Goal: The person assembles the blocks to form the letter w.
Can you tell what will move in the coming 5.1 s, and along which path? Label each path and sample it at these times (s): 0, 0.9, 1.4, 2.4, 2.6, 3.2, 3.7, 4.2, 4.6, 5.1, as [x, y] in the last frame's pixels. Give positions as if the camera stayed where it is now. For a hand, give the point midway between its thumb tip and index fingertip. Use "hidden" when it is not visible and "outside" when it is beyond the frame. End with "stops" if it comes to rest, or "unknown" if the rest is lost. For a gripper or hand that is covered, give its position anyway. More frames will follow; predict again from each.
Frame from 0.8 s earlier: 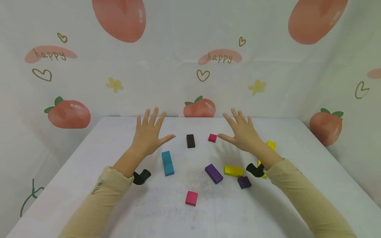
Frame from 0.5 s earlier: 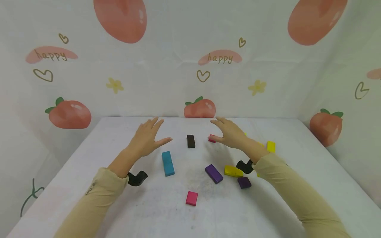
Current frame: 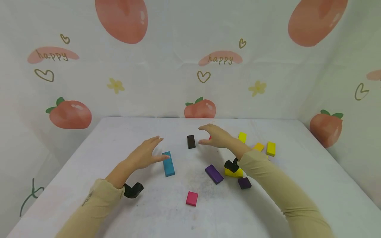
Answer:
dark brown block: [191, 141] [191, 141] [191, 142] [190, 142] [190, 142] [190, 142] [187, 141] [174, 142] [167, 143] [163, 144]
left hand: [162, 148] [165, 165] [165, 166] [165, 166] [164, 166] [161, 165] stops
right hand: [197, 136] [190, 140] [188, 141] [188, 143] [188, 143] [189, 143] [184, 141] [172, 142] [164, 144] [160, 146]

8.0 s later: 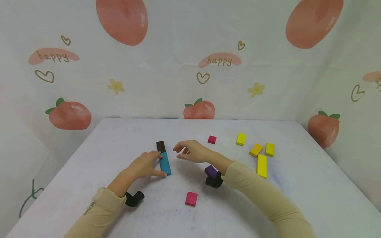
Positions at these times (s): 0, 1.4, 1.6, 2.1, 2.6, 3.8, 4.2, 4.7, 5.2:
pink square block: [191, 199] [191, 198] [191, 199] [189, 193] [186, 185] [179, 178] [177, 178] stops
right hand: [173, 155] [187, 202] [187, 202] [185, 196] [182, 188] [175, 180] [173, 180] stops

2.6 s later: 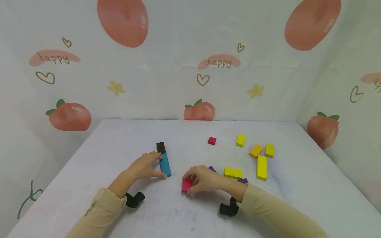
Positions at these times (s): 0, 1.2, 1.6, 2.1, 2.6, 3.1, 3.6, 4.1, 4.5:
pink square block: [186, 186] [179, 180] [177, 179] stops
right hand: [182, 189] [175, 181] [173, 181] [171, 181] [171, 180] [175, 174] [197, 168] [208, 169] [210, 172]

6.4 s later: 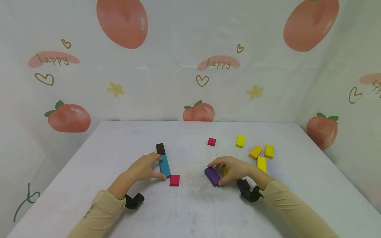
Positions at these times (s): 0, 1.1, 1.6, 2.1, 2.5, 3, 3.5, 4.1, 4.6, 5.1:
long purple block: [213, 176] [202, 169] [197, 169] [192, 168] [191, 167] [189, 168] stops
right hand: [212, 177] [200, 170] [195, 170] [190, 170] [188, 169] stops

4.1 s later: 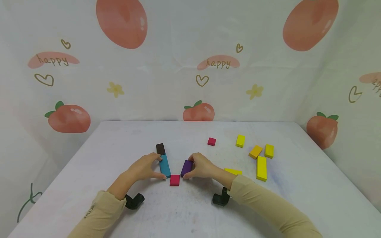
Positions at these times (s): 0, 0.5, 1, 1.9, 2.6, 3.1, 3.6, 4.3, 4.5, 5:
long yellow block: [234, 172] [234, 172] [234, 172] [234, 172] [234, 172] [234, 172] [234, 172] [232, 174] [231, 173] [225, 170]
right hand: [184, 170] [184, 171] [187, 171] [186, 171] [192, 164] [212, 163] [225, 174] [227, 176] [226, 174] [221, 169]

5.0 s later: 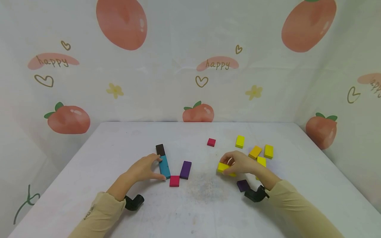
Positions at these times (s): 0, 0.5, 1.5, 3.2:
long yellow block: [225, 170] [218, 165] [201, 158] [192, 152]
right hand: [220, 170] [213, 164] [195, 155] [188, 148]

